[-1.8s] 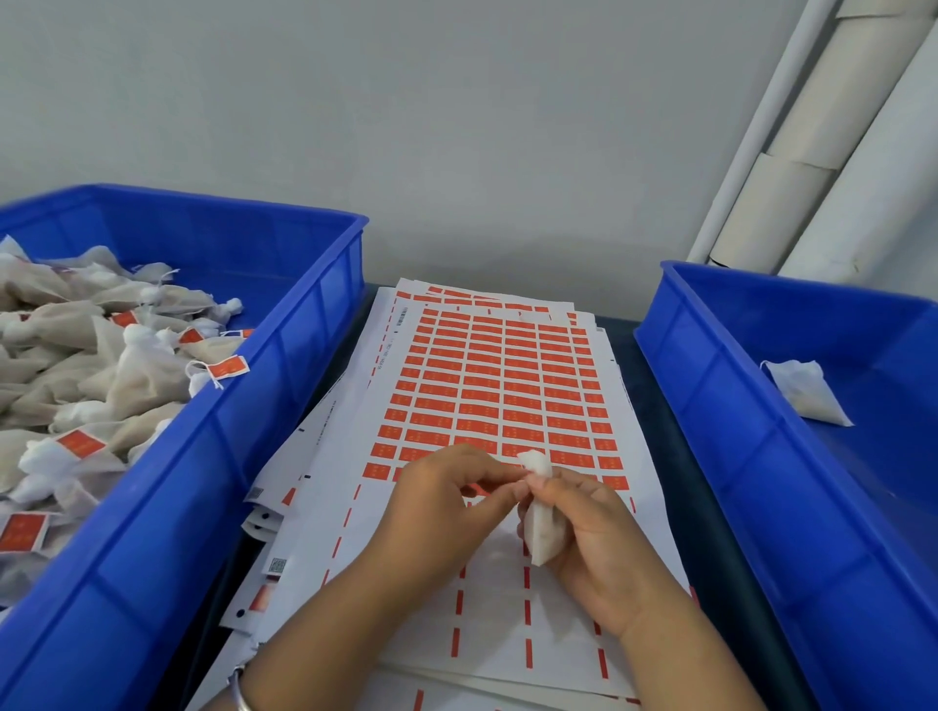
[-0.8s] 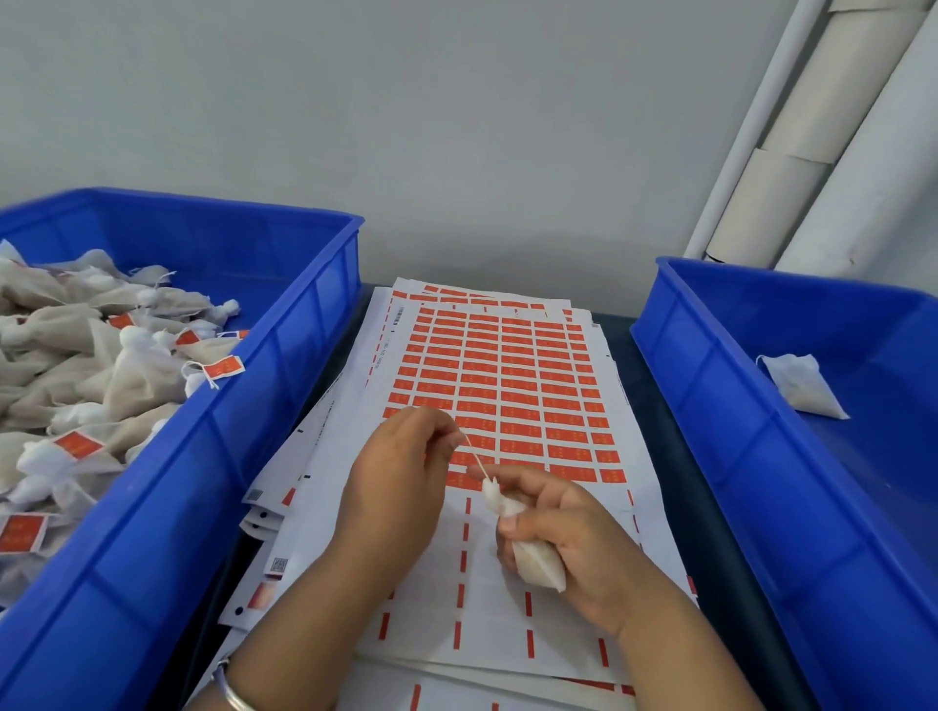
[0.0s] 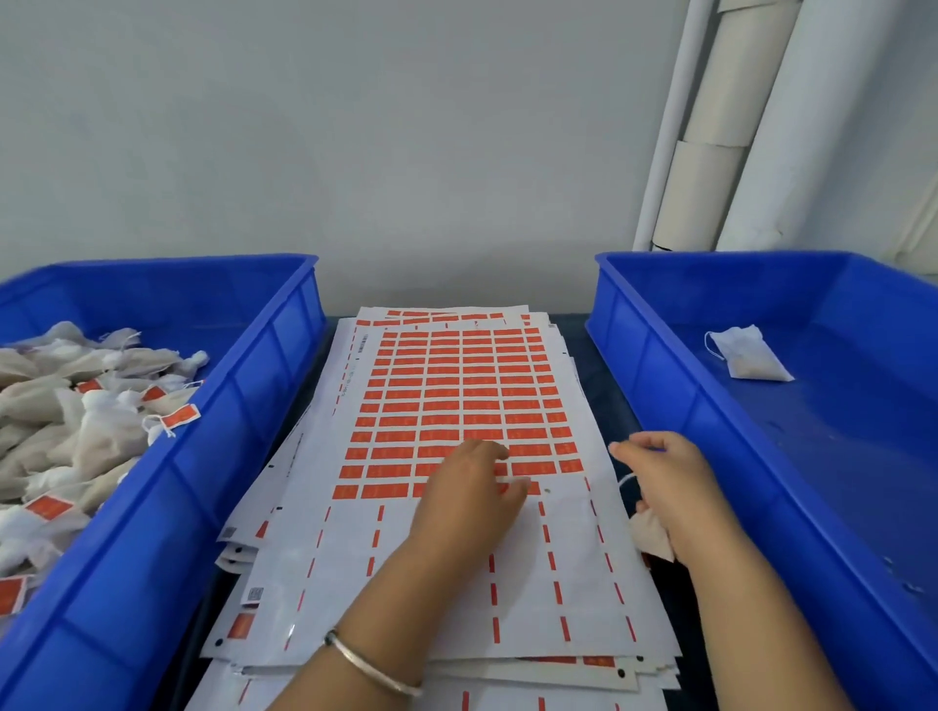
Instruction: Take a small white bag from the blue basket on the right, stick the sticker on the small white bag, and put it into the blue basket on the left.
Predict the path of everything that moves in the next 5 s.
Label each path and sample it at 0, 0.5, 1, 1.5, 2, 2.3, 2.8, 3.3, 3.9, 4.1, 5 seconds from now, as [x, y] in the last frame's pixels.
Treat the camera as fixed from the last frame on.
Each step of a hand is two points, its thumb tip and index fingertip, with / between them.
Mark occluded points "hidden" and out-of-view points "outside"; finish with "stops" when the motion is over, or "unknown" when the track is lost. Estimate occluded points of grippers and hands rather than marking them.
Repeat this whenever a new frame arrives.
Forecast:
small white drawstring bag: [651, 534] [655, 550] [654, 562] [641, 560] [641, 562] [642, 562] [661, 495] [599, 451] [509, 545] [513, 549] [502, 547]
red and white sticker: [528, 488] [528, 488] [528, 488] [526, 496] [526, 494] [503, 484] [455, 453] [456, 447] [475, 440] stops
sheet of red stickers: [460, 447] [472, 457] [481, 464] [481, 464] [481, 466] [480, 461] [484, 469] stops
left hand: [532, 473]/[509, 442] [562, 514]/[518, 455] [567, 514]/[545, 472] [551, 489]/[541, 469] [537, 480]/[538, 475] [495, 459]/[501, 475] [435, 439]/[433, 439] [428, 434]/[433, 446] [448, 426]/[455, 433] [452, 427]/[459, 436] [453, 425]/[464, 431]
right hand: [607, 442]/[620, 436] [570, 471]/[575, 470] [568, 495]/[555, 464] [561, 472]/[557, 438] [560, 475]/[559, 438] [560, 474]/[564, 442] [652, 387]/[618, 362] [585, 390]/[548, 301] [511, 428]/[516, 398] [518, 420]/[518, 414] [507, 500]/[492, 491]

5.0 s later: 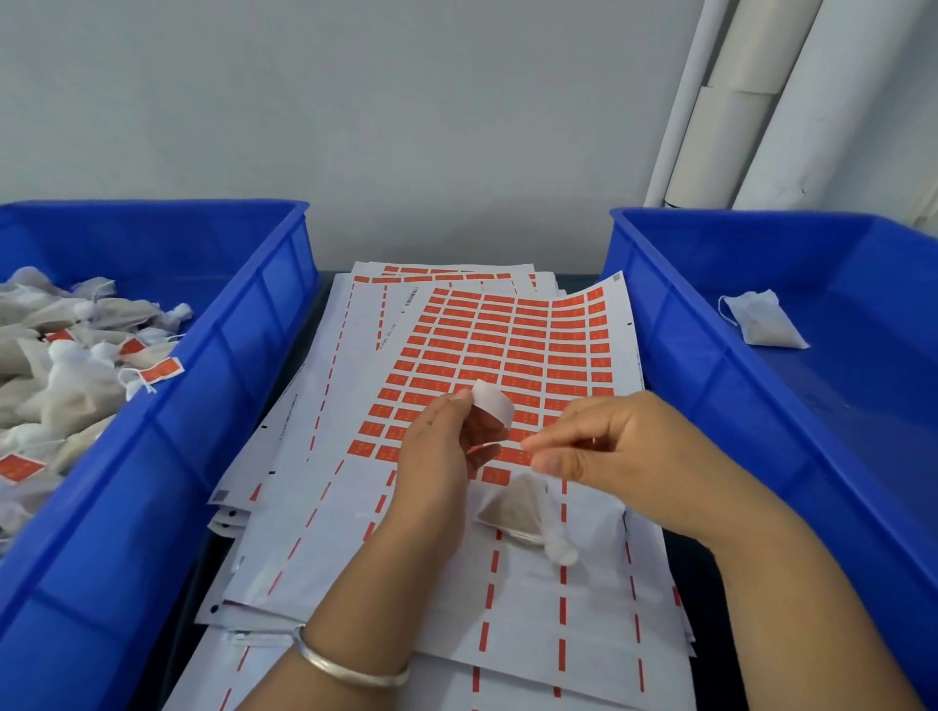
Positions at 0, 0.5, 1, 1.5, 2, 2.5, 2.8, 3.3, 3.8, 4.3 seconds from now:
small white drawstring bag: [525, 515] [513, 493] [526, 491] [527, 497] [523, 504] [519, 507] [521, 511] [526, 515] [519, 510] [519, 505]
red and white sticker: [492, 403] [495, 407] [542, 419] [542, 412] [547, 423] [547, 423] [559, 433] [558, 441] [557, 439] [529, 420]
left hand: [461, 386]/[473, 392] [468, 386]/[479, 395] [508, 394]/[540, 402] [516, 397]/[535, 404] [512, 399]/[541, 423] [521, 397]/[544, 426] [558, 423]/[558, 428] [572, 446]/[553, 431] [546, 410]/[557, 431] [531, 408]/[545, 412]
right hand: [531, 465]/[513, 455] [515, 461]/[512, 468] [566, 398]/[553, 396] [563, 386]/[564, 397] [555, 395]/[562, 399] [552, 398]/[558, 404] [558, 397]/[554, 394] [553, 401]/[553, 392] [549, 402]/[544, 396] [521, 416]/[539, 375]

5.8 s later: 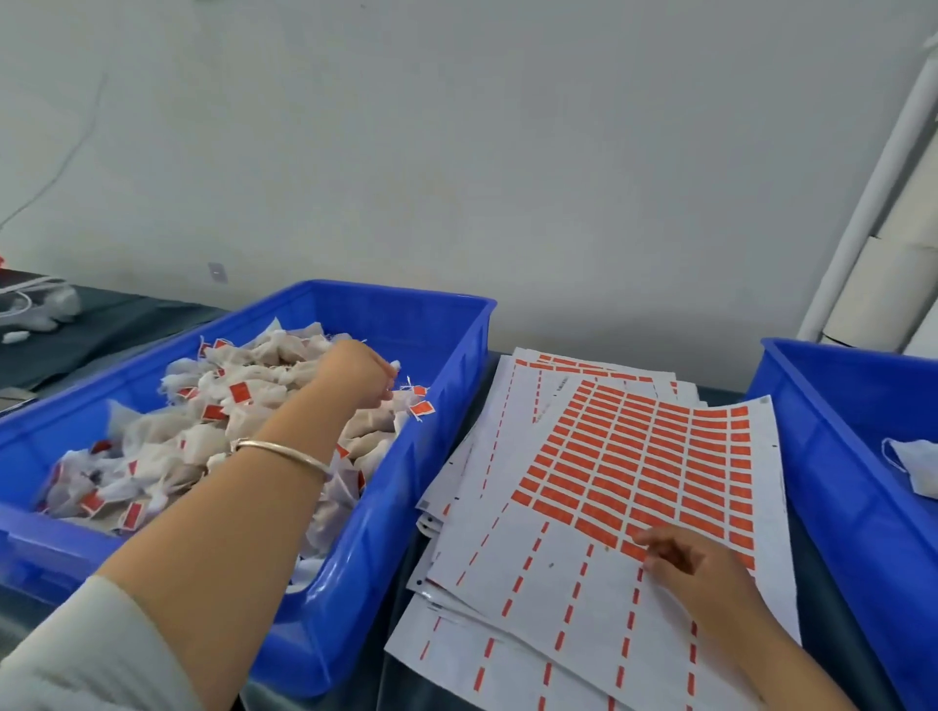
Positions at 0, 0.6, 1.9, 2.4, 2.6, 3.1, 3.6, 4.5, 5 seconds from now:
small white drawstring bag: hidden outside outside outside outside [626, 491] [617, 502] [620, 512] [616, 511]
left hand: [390, 354]/[395, 345] [641, 671]/[623, 566] [698, 674]/[642, 550] [699, 674]/[636, 552] [695, 569]/[653, 527] [589, 457]/[600, 451] [594, 476]/[597, 471] [541, 438]/[545, 445] [519, 429]/[524, 437]
right hand: [637, 553]/[630, 547] [664, 542]/[645, 515] outside outside [937, 398]/[936, 404] [618, 461]/[606, 460] [597, 476]/[596, 480] [572, 521]/[585, 502] [587, 531]/[590, 522]

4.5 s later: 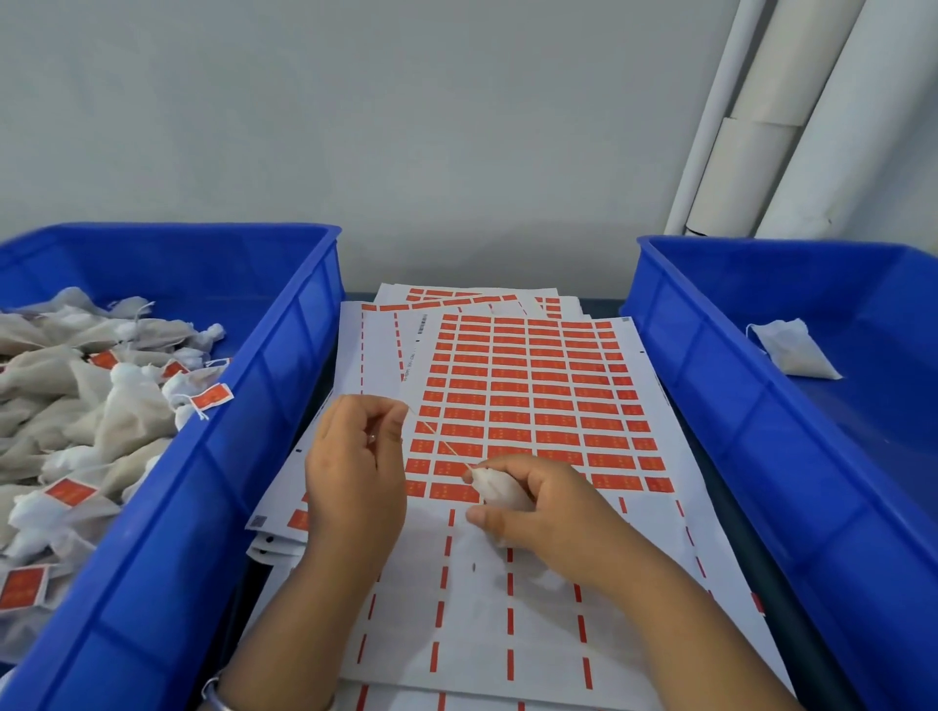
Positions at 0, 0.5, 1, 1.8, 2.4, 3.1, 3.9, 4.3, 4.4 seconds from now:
small white drawstring bag: [503, 493] [498, 488] [567, 443] [503, 496] [514, 479] [517, 474] [519, 487] stops
left hand: [399, 403]/[402, 414] [369, 397]/[374, 407] [470, 459]/[462, 471] [481, 449]/[491, 454] [478, 444]/[495, 463] [511, 461]/[499, 444] [502, 465]/[501, 448] [489, 448]/[479, 446] [515, 469]/[502, 454]
right hand: [450, 505]/[463, 477] [470, 512]/[472, 500] [550, 411]/[526, 406] [459, 501]/[458, 511] [476, 469]/[498, 461] [494, 440]/[497, 453] [503, 459]/[485, 437] [503, 451]/[491, 436] [502, 451]/[487, 438]

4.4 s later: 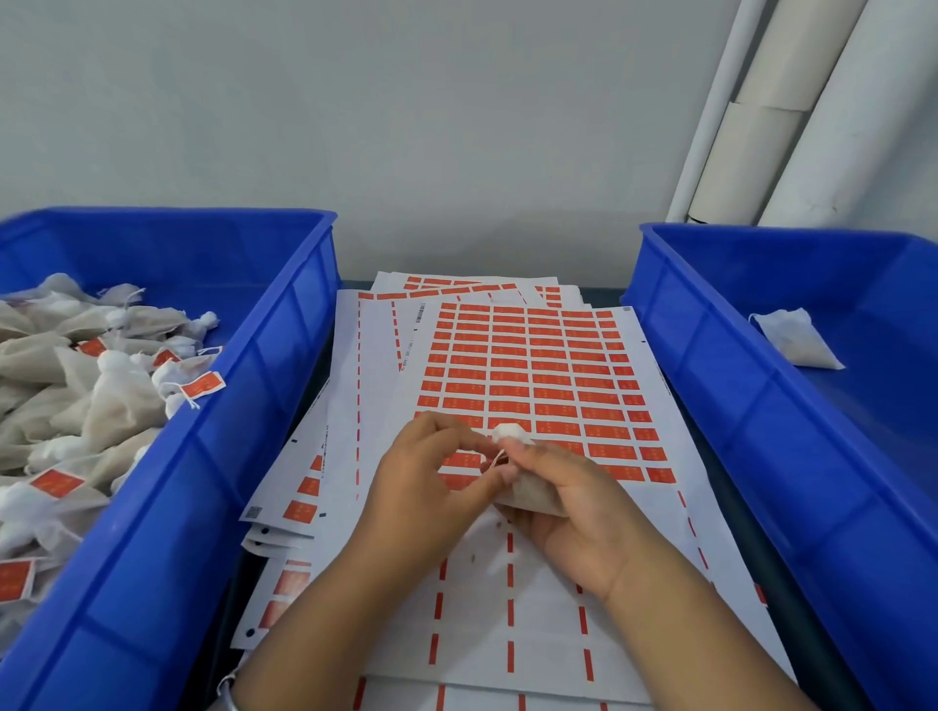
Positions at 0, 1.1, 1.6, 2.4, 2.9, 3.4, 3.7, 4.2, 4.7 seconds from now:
small white drawstring bag: [529, 475] [534, 546] hidden hidden hidden hidden hidden [676, 544] [556, 533]
red and white sticker: hidden hidden [559, 494] [559, 494] [560, 497] [562, 492] [543, 477] [512, 451] [523, 429]
left hand: [517, 459]/[503, 444] [485, 415]/[482, 409] [597, 512]/[541, 428] [577, 499]/[555, 457] [570, 488]/[557, 467] [563, 473]/[556, 475] [528, 449]/[532, 467] [496, 426]/[510, 448] [485, 403]/[509, 412]
right hand: [503, 441]/[488, 428] [538, 439]/[529, 460] [595, 467]/[592, 444] [575, 496]/[557, 459] [571, 486]/[557, 456] [568, 489]/[552, 460] [571, 467]/[559, 460] [572, 463]/[563, 459] [534, 473]/[541, 407]

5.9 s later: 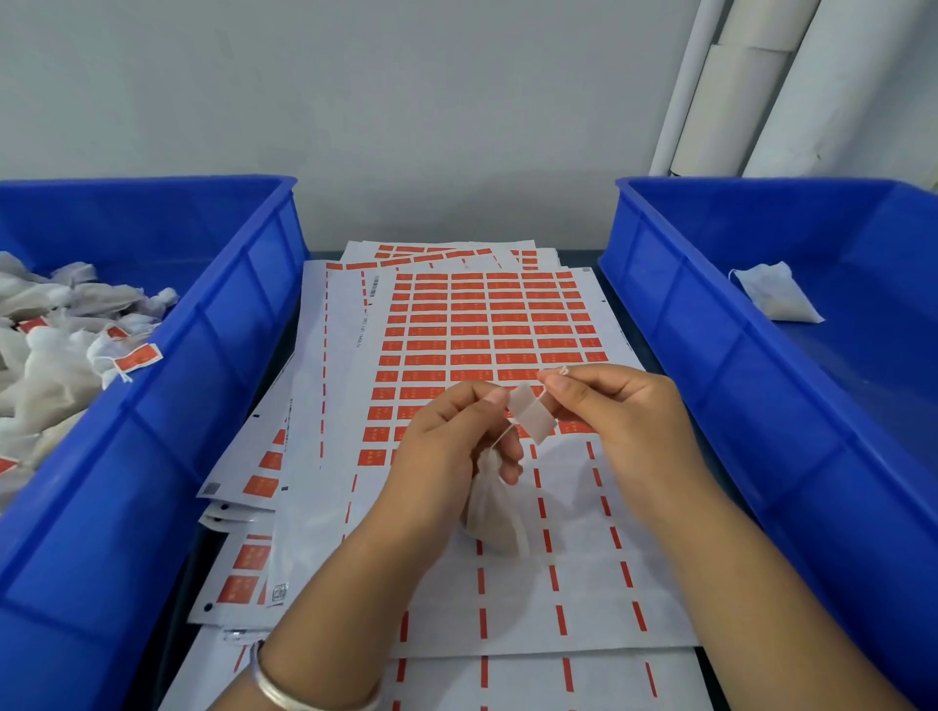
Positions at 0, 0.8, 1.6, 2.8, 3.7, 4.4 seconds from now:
small white drawstring bag: [495, 510] [492, 507] [498, 517] [495, 492] [489, 425] outside
red and white sticker: [531, 413] [528, 410] [534, 425] [512, 404] hidden hidden
left hand: [500, 382]/[525, 400] [484, 376]/[530, 434] [525, 408]/[537, 429] [497, 385]/[515, 391] [468, 377]/[466, 369] outside
right hand: [545, 369]/[540, 390] [545, 366]/[542, 386] [541, 375]/[532, 380] [505, 402]/[543, 335] [540, 383]/[535, 361] [512, 408]/[493, 412]

